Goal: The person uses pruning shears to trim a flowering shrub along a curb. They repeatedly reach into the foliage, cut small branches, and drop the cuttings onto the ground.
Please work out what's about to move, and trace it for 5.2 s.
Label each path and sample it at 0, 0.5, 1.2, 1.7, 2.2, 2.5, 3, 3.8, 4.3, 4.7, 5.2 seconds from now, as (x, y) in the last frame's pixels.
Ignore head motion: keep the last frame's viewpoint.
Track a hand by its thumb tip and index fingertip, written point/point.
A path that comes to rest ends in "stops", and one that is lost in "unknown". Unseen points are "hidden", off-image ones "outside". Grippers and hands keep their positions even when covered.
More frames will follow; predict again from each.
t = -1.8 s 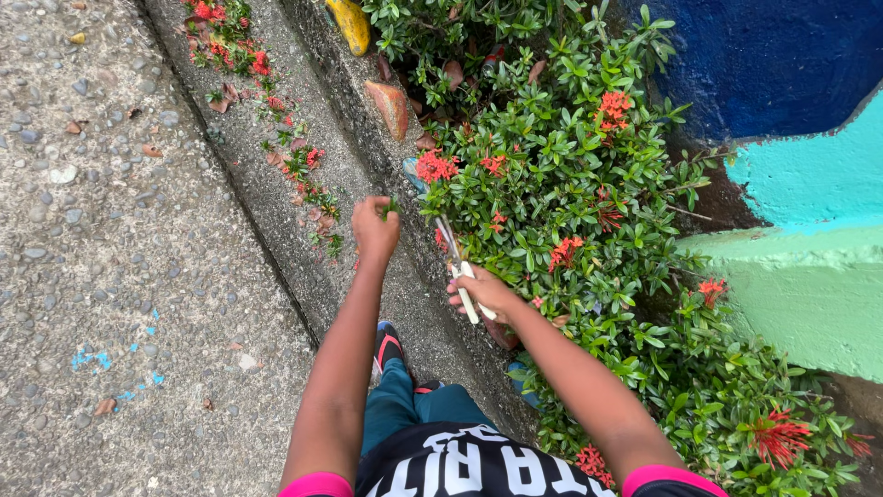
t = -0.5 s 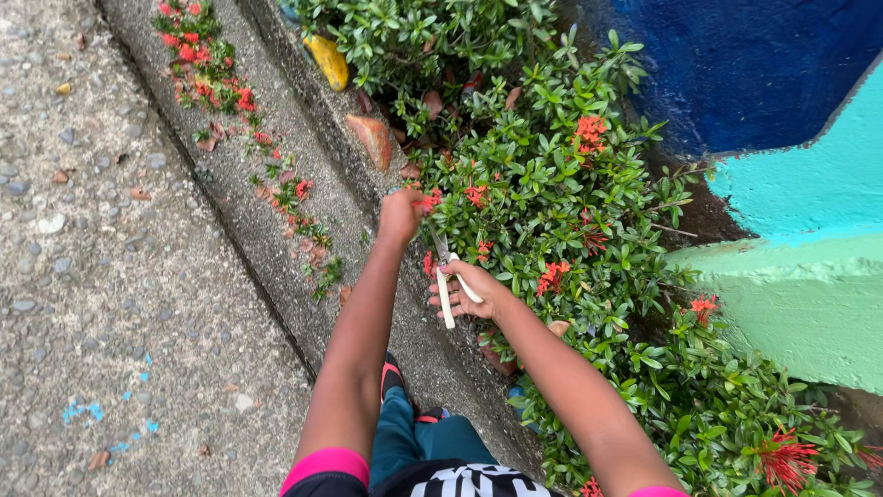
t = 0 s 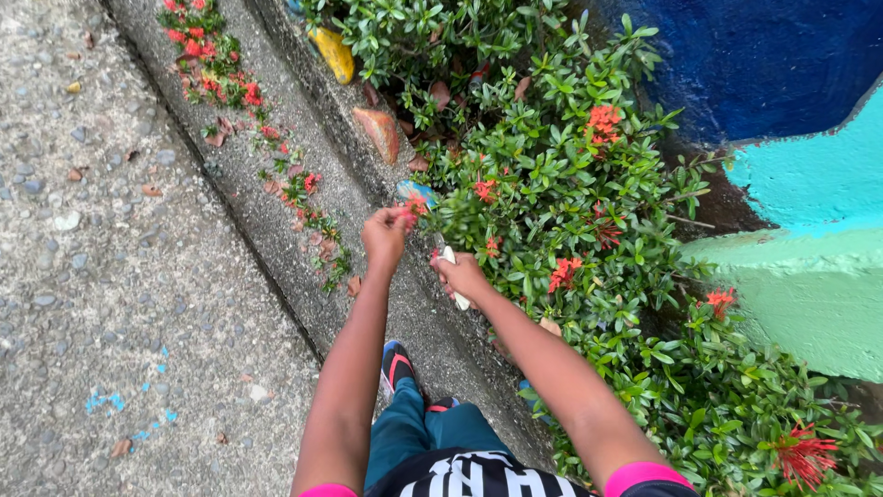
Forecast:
white-handled pruning shears: (451, 265) (465, 315) (452, 335) (498, 382) (474, 324) (475, 346) (516, 374) (472, 316) (590, 449) (639, 491) (569, 448)
red flower cluster: (408, 217) (330, 248) stops
left hand: (403, 216)/(404, 212) (439, 252)/(426, 236) (393, 250)/(384, 243) (474, 288)/(466, 280) (445, 293)/(442, 291) (421, 298)/(414, 292) (470, 296)/(448, 269) (434, 330)/(434, 328) (490, 353)/(485, 343) (554, 398)/(519, 361) (541, 417)/(536, 413)
right hand: (433, 263)/(434, 267) (453, 320)/(453, 317) (441, 347)/(439, 338) (489, 386)/(486, 390) (458, 322)/(464, 327) (464, 352)/(463, 349) (507, 377)/(505, 379) (459, 316)/(459, 323) (596, 476)/(556, 431) outside/(615, 481) (555, 436)/(544, 436)

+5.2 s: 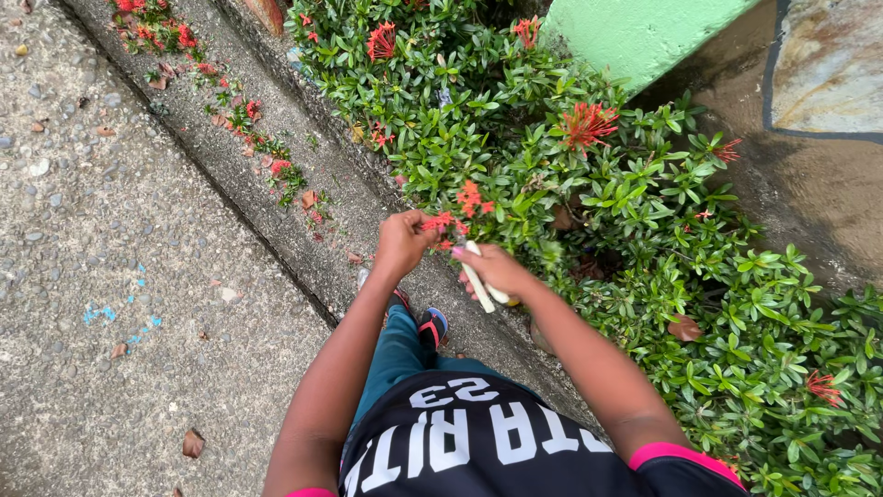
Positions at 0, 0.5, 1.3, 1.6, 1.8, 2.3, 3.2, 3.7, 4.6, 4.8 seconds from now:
white-handled pruning shears: (476, 266) (524, 292) (501, 275) (521, 317) (599, 294) (559, 172) (632, 257) (591, 232) (666, 258) (706, 263)
large spiky red flower cluster: (588, 126) (588, 126) (588, 126) (588, 126) (588, 126) (568, 132) (623, 194) (626, 179) (705, 144) (701, 146)
left hand: (438, 233)/(433, 231) (482, 231)/(481, 181) (469, 200)/(473, 196) (447, 164)/(446, 160) (441, 154)/(441, 148) (549, 147)/(553, 136) (597, 204)/(650, 165) (601, 179)/(607, 176) (657, 141)/(670, 131) (663, 158)/(686, 139)
right hand: (456, 253)/(455, 263) (529, 290)/(499, 298) (490, 265)/(476, 277) (514, 323)/(497, 307) (572, 309)/(603, 274) (560, 206)/(587, 172) (609, 275)/(651, 249) (583, 245)/(600, 229) (654, 278)/(674, 250) (684, 275)/(720, 254)

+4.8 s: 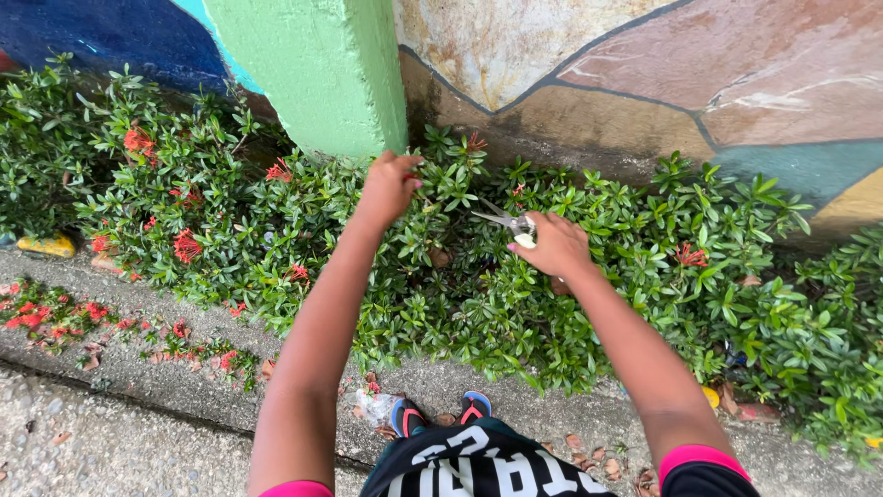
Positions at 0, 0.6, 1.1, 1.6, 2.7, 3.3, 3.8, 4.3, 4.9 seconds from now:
white-handled pruning shears: (519, 226) (514, 220) (494, 177) (467, 170) (460, 149) (463, 164) (516, 178) (576, 266) (511, 374)
large spiky red flower cluster: (383, 179) (361, 197) (341, 214) (342, 251) (304, 244) (309, 237) (304, 258) (438, 301) (383, 399)
left hand: (419, 180)/(421, 158) (371, 171)/(369, 158) (353, 206)/(349, 194) (351, 242)/(345, 234) (321, 236)/(316, 226) (329, 228)/(324, 218) (322, 245)/(317, 236) (447, 292)/(440, 278) (396, 370)/(378, 365)
right hand: (507, 248)/(528, 211) (499, 236)/(513, 222) (493, 191)/(504, 174) (481, 186)/(481, 160) (462, 173)/(465, 135) (471, 180)/(475, 153) (513, 200)/(525, 165) (566, 289)/(561, 260) (517, 362)/(491, 384)

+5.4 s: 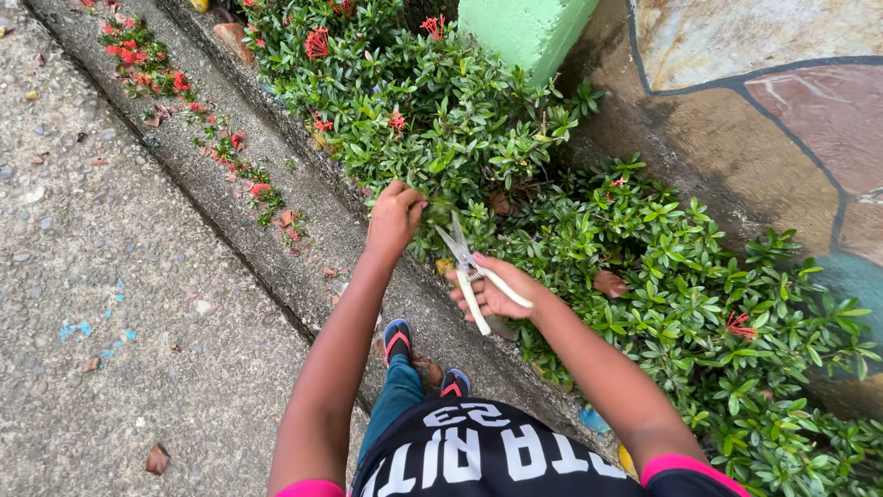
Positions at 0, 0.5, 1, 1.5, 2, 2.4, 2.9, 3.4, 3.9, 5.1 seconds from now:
white-handled pruning shears: (469, 271) (461, 268) (481, 287) (471, 285) (555, 248) (630, 251) (599, 369) (602, 387) (587, 349) (502, 292)
green leafy sprig: hidden hidden hidden hidden hidden hidden (542, 325) (510, 334) (537, 320) (464, 264)
left hand: (422, 203)/(421, 199) (429, 214)/(432, 214) (445, 238)/(434, 222) (404, 230)/(396, 228) (481, 236)/(479, 207) (458, 246)/(454, 243) (561, 328)/(554, 316) (523, 325)/(513, 315) (543, 308)/(531, 306) (471, 259)/(465, 259)
right hand: (477, 255)/(448, 277) (453, 260)/(441, 278) (482, 277)/(464, 295) (461, 286)/(454, 296) (543, 277)/(563, 234) (607, 276)/(625, 239) (596, 370)/(577, 369) (593, 393)/(584, 387) (568, 342)/(568, 350) (487, 297)/(500, 311)

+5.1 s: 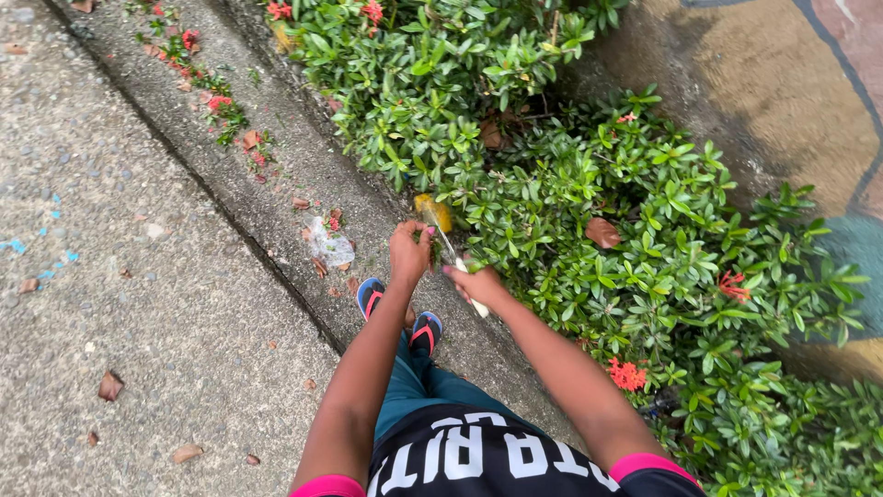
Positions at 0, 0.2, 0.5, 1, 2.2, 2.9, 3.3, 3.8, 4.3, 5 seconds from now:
white-handled pruning shears: (461, 268) (459, 274) (444, 251) (413, 211) (410, 231) (386, 207) (384, 200) (410, 237) (399, 213) (456, 284)
green leafy sprig: (421, 236) (398, 230) hidden hidden hidden hidden hidden hidden hidden hidden
left hand: (429, 231)/(422, 230) (409, 217)/(395, 211) (414, 180)/(390, 170) (371, 187)/(368, 192) (353, 178)/(332, 148) (344, 163)/(342, 166) (347, 168)/(346, 173) (358, 190)/(343, 177) (368, 178)/(362, 182) (396, 246)/(375, 224)
right hand: (444, 273)/(457, 287) (447, 286)/(446, 275) (431, 248)/(428, 247) (397, 219)/(409, 225) (393, 231)/(397, 233) (371, 210)/(379, 219) (366, 195)/(375, 207) (391, 240)/(400, 232) (379, 209)/(387, 216) (458, 300)/(440, 276)

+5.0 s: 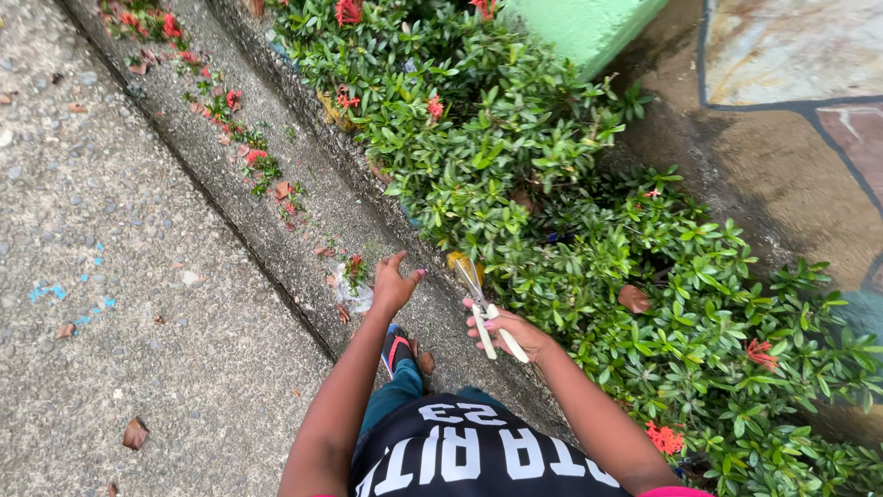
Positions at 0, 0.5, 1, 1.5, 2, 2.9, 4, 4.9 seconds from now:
white-handled pruning shears: (483, 309) (625, 418) (756, 453) (652, 349) (573, 277) (639, 452) (582, 376) (559, 354)
left hand: (423, 272)/(403, 251) (525, 334)/(509, 308) (598, 384)/(580, 353) (572, 306)/(582, 276) (543, 242)/(546, 242) (577, 368)/(533, 323) (533, 328)/(533, 323) (519, 321)/(515, 315)
right hand: (486, 325)/(468, 302) (628, 466)/(603, 377) outside/(785, 453) (654, 407)/(684, 346) (574, 321)/(603, 277) (656, 482)/(630, 430) (581, 388)/(573, 369) (558, 370)/(552, 358)

